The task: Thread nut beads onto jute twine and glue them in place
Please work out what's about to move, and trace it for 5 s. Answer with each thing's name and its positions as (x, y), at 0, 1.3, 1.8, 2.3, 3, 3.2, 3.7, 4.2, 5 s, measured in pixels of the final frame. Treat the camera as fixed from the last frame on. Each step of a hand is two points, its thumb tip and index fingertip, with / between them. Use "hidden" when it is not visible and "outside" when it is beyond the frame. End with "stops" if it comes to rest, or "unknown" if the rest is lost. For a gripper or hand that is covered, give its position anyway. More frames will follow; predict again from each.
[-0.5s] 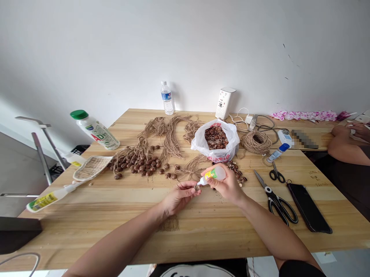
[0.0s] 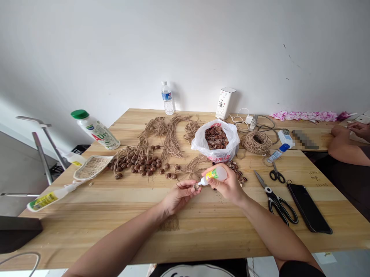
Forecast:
small white glue bottle: (214, 175) (213, 178) (210, 180) (212, 178) (214, 175) (214, 174) (228, 159) (254, 144) (246, 159)
brown nut shell bead: (196, 186) (196, 185) (195, 186) (196, 186) (196, 187) (196, 188) (197, 192) (200, 203) (199, 201)
left hand: (195, 190)/(195, 182) (194, 189)/(194, 181) (195, 189)/(194, 182) (194, 189)/(194, 182) (194, 190)/(196, 183) (194, 191)/(196, 184) (195, 195)/(196, 187) (195, 203)/(199, 198) (196, 200)/(199, 196)
right hand: (207, 180)/(207, 174) (205, 184)/(204, 177) (203, 187)/(203, 180) (204, 185)/(204, 177) (207, 180)/(207, 174) (207, 179)/(208, 173) (228, 158)/(226, 154) (255, 145)/(254, 142) (240, 164)/(241, 156)

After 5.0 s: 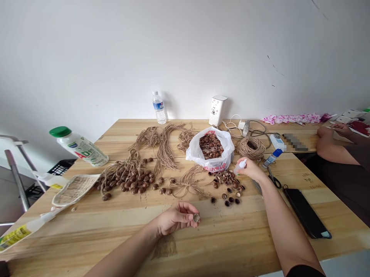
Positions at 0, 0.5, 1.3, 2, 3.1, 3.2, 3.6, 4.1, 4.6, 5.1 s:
brown nut shell bead: (197, 218) (196, 213) (191, 196) (186, 192) (187, 192) (186, 191) (187, 191) (188, 192) stops
left hand: (193, 218)/(197, 213) (193, 214)/(197, 209) (187, 198)/(189, 193) (183, 193)/(185, 188) (185, 195)/(187, 186) (185, 195)/(187, 186) (185, 195)/(186, 187) (186, 196)/(187, 188) (188, 197)/(188, 190) (189, 199)/(189, 191)
right hand: (236, 171)/(237, 163) (232, 179)/(231, 182) (198, 190)/(196, 193) (198, 193)/(191, 192) (197, 188)/(195, 188) (196, 189)/(193, 189) (195, 192)/(193, 190) (192, 195)/(192, 196) (191, 195)/(194, 192) (191, 196)/(195, 192)

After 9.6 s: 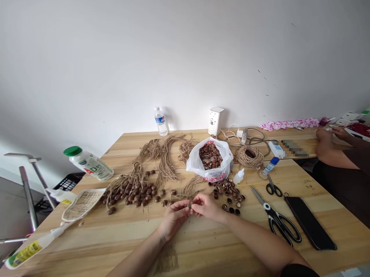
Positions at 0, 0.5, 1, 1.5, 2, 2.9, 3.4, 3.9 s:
left hand: (188, 209)/(189, 202) (189, 209)/(189, 201) (189, 208)/(189, 201) (188, 208)/(189, 200) (187, 207)/(181, 203) (184, 208)/(175, 206) (186, 206)/(181, 201) (187, 207)/(186, 201)
right hand: (192, 207)/(193, 204) (191, 206)/(193, 204) (191, 205)/(193, 204) (191, 205)/(194, 203) (192, 204)/(201, 205) (188, 205)/(201, 208) stops

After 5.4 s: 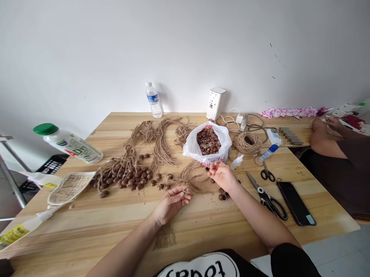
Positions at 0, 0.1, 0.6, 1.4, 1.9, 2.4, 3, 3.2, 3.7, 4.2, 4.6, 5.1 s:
dark brown nut shell half: hidden hidden hidden (198, 192) (189, 194) (188, 195) (187, 195) (187, 194) (188, 193) (189, 194) (185, 191) (184, 192)
left hand: (184, 194)/(187, 189) (185, 194)/(187, 189) (187, 197)/(189, 190) (188, 197)/(190, 190) (188, 196)/(190, 191) (187, 196)/(189, 189) (187, 197)/(190, 189) (187, 196)/(189, 189) (188, 196)/(189, 189) (187, 195)/(189, 190) (183, 191)/(185, 188) (182, 191)/(174, 195)
right hand: (214, 170)/(215, 167) (218, 165)/(219, 163) (222, 200)/(222, 200) (199, 194)/(196, 190) (189, 197)/(185, 193) (188, 196)/(184, 193) (189, 195)/(184, 192) (189, 195)/(185, 192) (188, 195)/(186, 191) (189, 195)/(183, 190) (189, 197)/(187, 186) (196, 189)/(203, 194)

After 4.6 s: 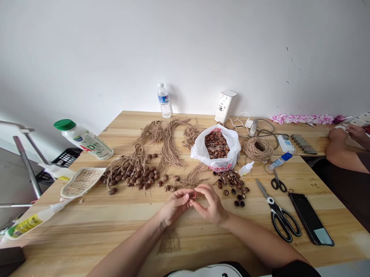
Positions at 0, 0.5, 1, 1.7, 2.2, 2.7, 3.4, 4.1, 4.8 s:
left hand: (190, 196)/(193, 192) (189, 196)/(180, 199) (186, 195)/(176, 200) (186, 196)/(175, 199) (187, 196)/(176, 199) (187, 196)/(177, 199) (189, 194)/(183, 196) (191, 196)/(187, 197) (191, 196)/(187, 197)
right hand: (196, 202)/(195, 191) (203, 194)/(211, 200) (203, 200)/(214, 205) (203, 200)/(214, 206) (203, 200)/(213, 205) (202, 201)/(212, 205) (201, 202)/(210, 206) (200, 204)/(208, 207) (200, 206)/(206, 209)

